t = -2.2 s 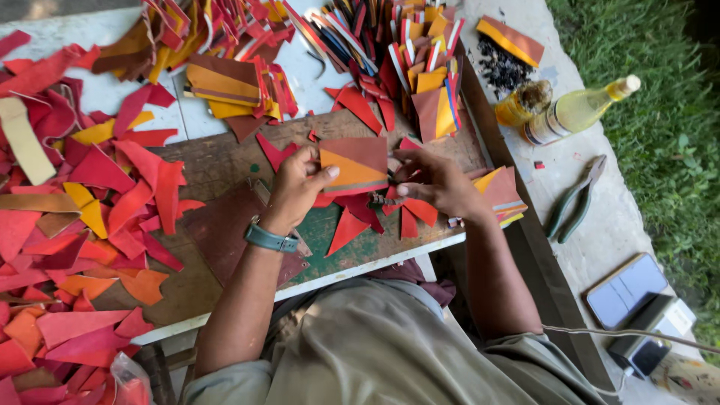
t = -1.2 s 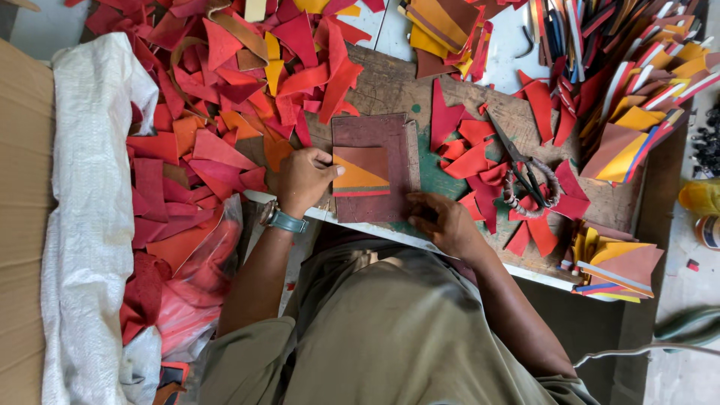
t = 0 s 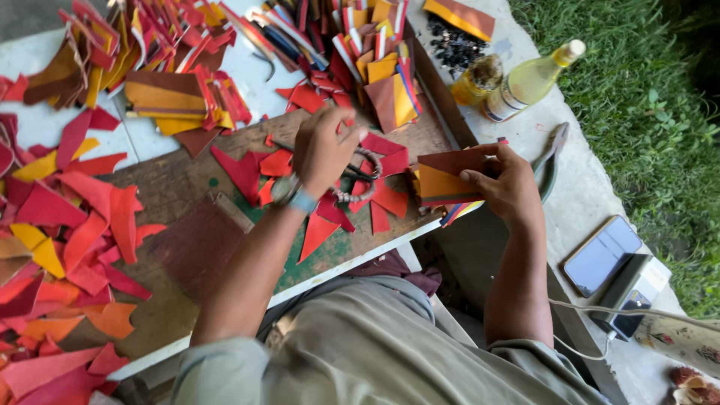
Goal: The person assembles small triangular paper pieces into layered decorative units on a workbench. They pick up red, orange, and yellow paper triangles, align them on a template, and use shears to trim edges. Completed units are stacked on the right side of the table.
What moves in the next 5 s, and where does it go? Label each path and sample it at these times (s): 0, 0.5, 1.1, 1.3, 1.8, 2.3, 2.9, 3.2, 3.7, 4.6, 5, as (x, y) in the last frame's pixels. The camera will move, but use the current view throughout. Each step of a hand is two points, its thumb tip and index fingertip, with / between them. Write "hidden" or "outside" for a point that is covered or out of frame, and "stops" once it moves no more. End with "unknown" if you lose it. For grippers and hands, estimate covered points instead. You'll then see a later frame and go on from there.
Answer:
brown and orange patchwork panel with grey and red stripes: (452, 175) (462, 183) (468, 192) hidden hidden hidden hidden hidden hidden hidden hidden
brown and yellow patchwork panel with blue and red stripes: (393, 101) (396, 111) (449, 141) (470, 176) (454, 173) (459, 173) (454, 168) stops
brown and yellow patchwork panel with white and red stripes: hidden (404, 87) (404, 87) (404, 87) (404, 87) (404, 87) (412, 101) (398, 83) (316, 118) (188, 258) (189, 262)
left hand: (363, 133)/(349, 116) (384, 114)/(377, 102) (431, 133)/(432, 121) (472, 148)/(480, 134) (412, 141)/(409, 131) (367, 97)/(365, 93) (386, 85)/(388, 83) (369, 79)/(361, 74) (288, 126)/(284, 123) (173, 264)/(164, 255) (177, 267)/(169, 257)
right hand: (461, 175)/(468, 154) (468, 181)/(484, 151) (505, 152)/(505, 132) (495, 166)/(524, 120) (473, 182)/(475, 168) (476, 177)/(488, 154) (452, 180)/(459, 157) (446, 176)/(449, 153) (372, 182)/(376, 157) (259, 289)/(227, 257) (259, 290)/(229, 259)

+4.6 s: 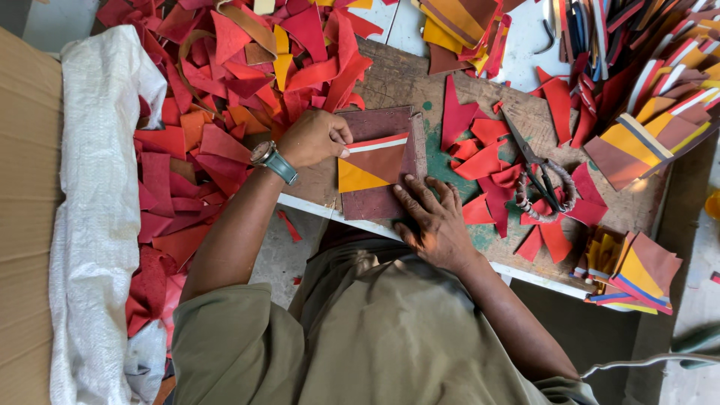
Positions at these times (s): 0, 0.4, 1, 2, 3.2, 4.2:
small red triangular scrap: (509, 177) (509, 177) (509, 177) (509, 177) (505, 163) (426, 194)
left hand: (345, 155)/(344, 143) (347, 160)/(347, 148) (369, 171)/(369, 171) (387, 184)/(387, 156) (388, 184)/(389, 154) (414, 209)/(404, 207)
right hand: (397, 228)/(397, 186) (396, 229)/(396, 188) (494, 213)/(507, 190) (557, 225)/(574, 196) (537, 173)/(547, 169) (436, 190)/(434, 177)

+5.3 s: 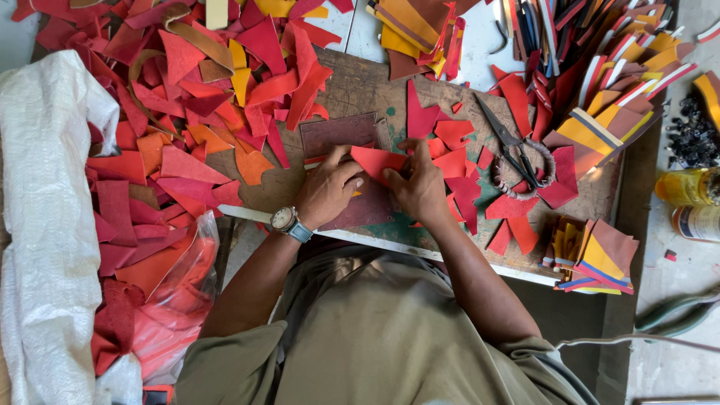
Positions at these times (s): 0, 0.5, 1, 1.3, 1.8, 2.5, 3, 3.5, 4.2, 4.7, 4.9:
brown and yellow patchwork panel with white and red stripes: (335, 174) (335, 174) (335, 174) (347, 171) (351, 169) (348, 173) (348, 170) (348, 168) (344, 161) (342, 168) (342, 168)
left hand: (361, 181)/(363, 166) (377, 158)/(368, 157) (375, 160)/(366, 157) (360, 188)/(366, 158) (362, 202)/(366, 153) (367, 198)/(369, 159) (371, 197)/(373, 159) (371, 195)/(379, 162) (381, 188)/(378, 152) stops
right hand: (388, 171)/(403, 147) (388, 198)/(397, 169) (384, 192)/(383, 179) (377, 218)/(375, 187) (379, 219)/(380, 185) (380, 219)/(385, 185) (380, 220)/(386, 185) (381, 221)/(389, 188) (384, 219)/(392, 189) (389, 216)/(395, 195) (385, 205)/(385, 179)

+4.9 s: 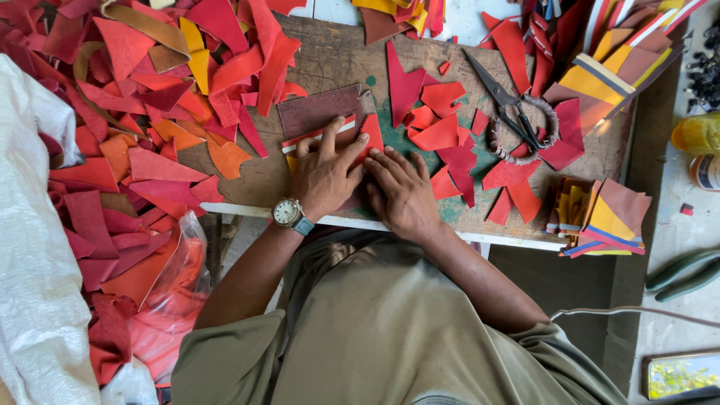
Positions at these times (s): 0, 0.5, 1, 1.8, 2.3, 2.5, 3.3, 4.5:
brown and yellow patchwork panel with white and red stripes: (322, 145) (322, 145) (322, 145) (322, 145) (326, 155) (323, 154) (329, 144) (305, 152)
small red triangular scrap: (370, 137) (367, 138) (362, 143) (362, 143) (364, 144) (362, 145) (372, 138) (471, 111)
left hand: (366, 168)/(365, 134) (356, 177)/(361, 143) (319, 138)/(323, 113) (304, 134)/(303, 118) (343, 165)/(346, 153) (344, 175)/(341, 152) (344, 177)/(337, 146) (333, 182)/(327, 151)
right hand: (372, 189)/(370, 161) (369, 175)/(365, 161) (369, 174)/(360, 161) (369, 174)/(357, 160) (371, 174)/(368, 161) (369, 175)/(367, 163) (369, 172)/(363, 161) (553, 132)/(549, 129)

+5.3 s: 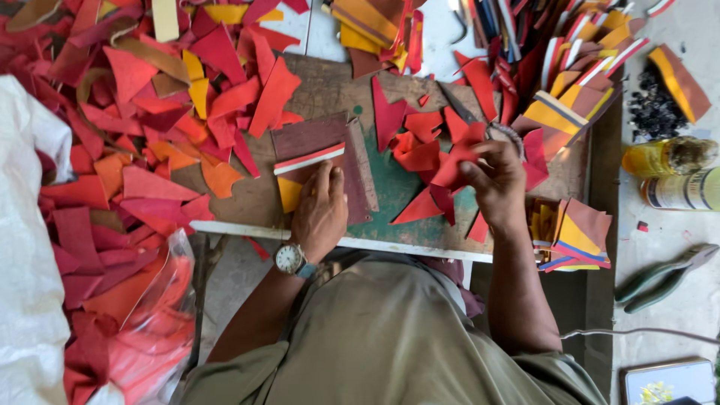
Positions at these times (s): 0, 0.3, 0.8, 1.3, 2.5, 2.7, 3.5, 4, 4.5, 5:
brown and yellow patchwork panel with white and red stripes: (312, 178) (311, 177) (311, 183) (310, 183) (312, 185) (312, 183) (313, 177) (325, 175) (323, 175) (329, 176)
red tapered scrap with curved edge: (459, 150) (387, 170) (355, 172) (355, 166) (357, 172) (355, 172) (358, 168) (363, 167) (362, 163) (367, 169)
left hand: (344, 197)/(335, 169) (340, 197)/(336, 172) (341, 191)/(345, 176) (351, 196)/(349, 174) (279, 183)/(263, 162) (278, 181)/(259, 163) (285, 185)/(274, 155) (335, 188)/(342, 158) (336, 188)/(347, 158) (333, 185)/(350, 162)
right hand: (464, 164)/(476, 153) (394, 187)/(385, 153) (362, 189)/(349, 150) (365, 193)/(369, 165) (360, 195)/(368, 162) (359, 196)/(368, 163) (361, 191)/(370, 158) (372, 183)/(376, 155) (370, 179)/(374, 155) (389, 213)/(384, 182)

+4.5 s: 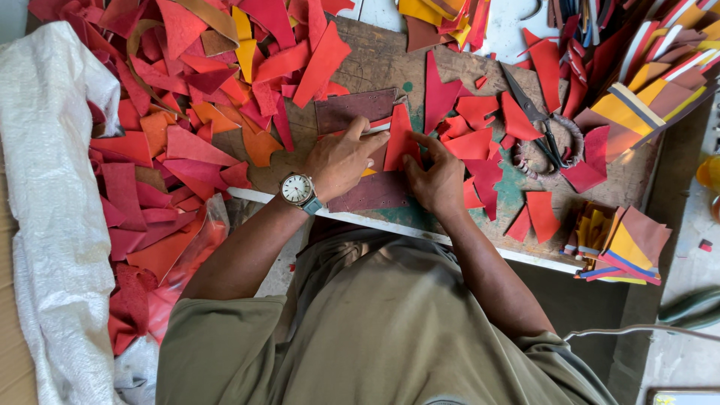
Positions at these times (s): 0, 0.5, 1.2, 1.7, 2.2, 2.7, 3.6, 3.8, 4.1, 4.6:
brown and yellow patchwork panel with white and red stripes: (358, 150) (363, 151) (358, 156) (358, 157) (367, 155) (357, 151) (360, 150) (370, 143) (368, 139) (352, 145)
red tapered scrap with curved edge: (401, 141) (404, 147) (402, 135) (399, 143) (405, 141) (400, 144) (410, 139) (410, 139) (410, 139) (426, 143)
left hand: (370, 164)/(385, 134) (367, 161)/(387, 138) (390, 163)/(389, 137) (351, 172)/(389, 142) (358, 164)/(389, 147) (365, 163)/(378, 153) (365, 166)/(395, 166) (376, 165)/(399, 162) (371, 167)/(402, 160) (342, 163)/(327, 119)
right hand: (406, 159)/(413, 133) (422, 196)/(421, 163) (400, 179)/(400, 161) (400, 178)/(398, 160) (402, 178)/(401, 158) (412, 199)/(414, 174) (407, 224)/(414, 177) (407, 218)/(416, 173) (408, 214)/(417, 172) (414, 180)/(427, 161)

